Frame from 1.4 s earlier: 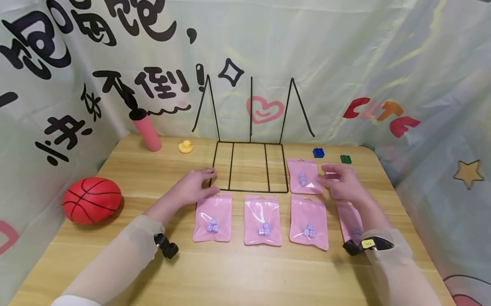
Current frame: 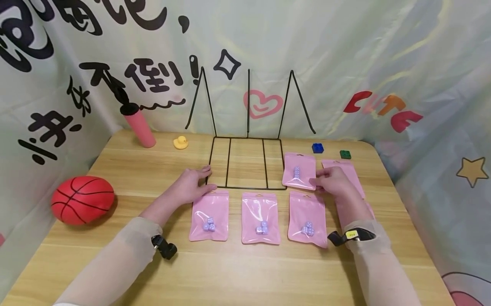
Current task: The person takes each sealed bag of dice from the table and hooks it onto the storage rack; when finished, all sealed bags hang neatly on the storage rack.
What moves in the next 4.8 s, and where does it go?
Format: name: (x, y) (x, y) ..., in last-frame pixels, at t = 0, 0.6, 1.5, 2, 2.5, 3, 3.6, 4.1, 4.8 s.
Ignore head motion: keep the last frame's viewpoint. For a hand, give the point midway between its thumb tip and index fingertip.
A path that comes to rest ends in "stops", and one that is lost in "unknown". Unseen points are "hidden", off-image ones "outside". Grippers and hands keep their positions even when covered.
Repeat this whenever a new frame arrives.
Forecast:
pink sealed bag of dice: (299, 171) (297, 169) (302, 162) (303, 163) (308, 158) (303, 149) (296, 127) (294, 115) (296, 115)
right hand: (317, 178) (314, 172) (320, 168) (320, 171) (325, 166) (319, 156) (312, 135) (308, 121) (320, 129)

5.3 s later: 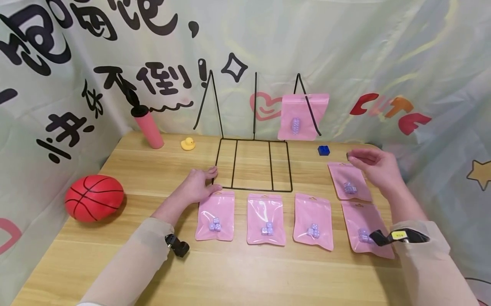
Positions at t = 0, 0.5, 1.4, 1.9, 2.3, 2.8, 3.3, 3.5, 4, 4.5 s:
pink sealed bag of dice: (349, 181) (349, 181) (348, 180) (348, 179) (347, 175) (348, 164) (341, 161) (336, 161) (323, 159) (320, 155)
right hand: (355, 154) (373, 173) (372, 185) (371, 186) (368, 182) (363, 174) (353, 173) (348, 173) (337, 172) (334, 166)

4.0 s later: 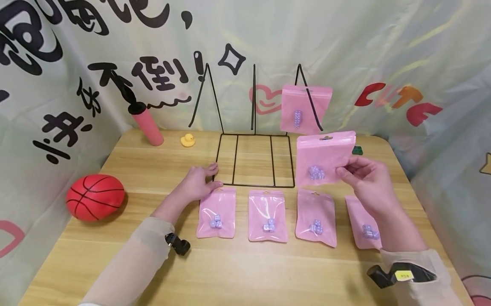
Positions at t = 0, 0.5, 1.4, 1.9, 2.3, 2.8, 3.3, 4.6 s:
pink sealed bag of dice: (324, 159) (321, 154) (314, 146) (309, 136) (307, 131) (308, 125) stops
right hand: (340, 168) (337, 162) (328, 155) (325, 146) (323, 141) (326, 144) (346, 162) (397, 214)

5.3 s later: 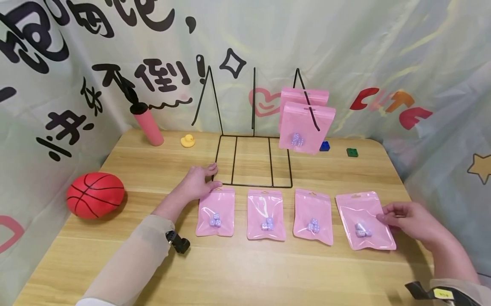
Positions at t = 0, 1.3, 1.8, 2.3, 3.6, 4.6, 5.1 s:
pink sealed bag of dice: (364, 221) (326, 173) (306, 166) (282, 163) (250, 149) (253, 124) (254, 115)
right hand: (386, 218) (348, 175) (327, 169) (305, 166) (272, 151) (274, 126) (274, 118)

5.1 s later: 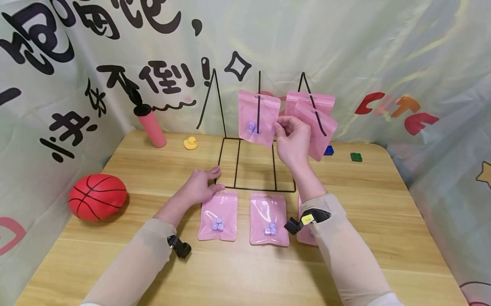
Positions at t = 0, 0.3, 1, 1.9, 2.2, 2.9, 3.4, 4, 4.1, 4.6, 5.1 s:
pink sealed bag of dice: (305, 232) (305, 232) (305, 232) (305, 232) (305, 232) (305, 232) (318, 222) (319, 219) (319, 218) (323, 201) (316, 186)
right hand: (279, 121) (280, 122) (286, 142) (321, 176) (334, 186) (346, 211) (339, 223) (338, 219) (338, 218) (341, 204) (333, 190)

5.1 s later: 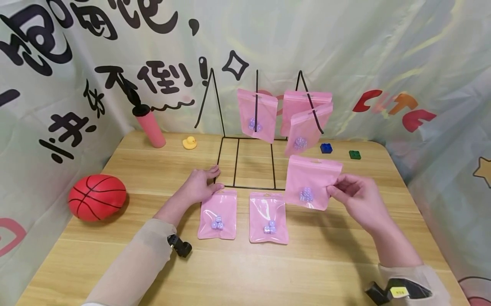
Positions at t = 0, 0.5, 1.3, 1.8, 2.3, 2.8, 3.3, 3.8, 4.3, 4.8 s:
pink sealed bag of dice: (311, 183) (290, 175) (256, 160) (254, 151) (254, 142) (254, 135) (255, 132) stops
right hand: (331, 188) (311, 180) (280, 165) (276, 157) (275, 148) (274, 141) (274, 138) (277, 154) (289, 173) (291, 181)

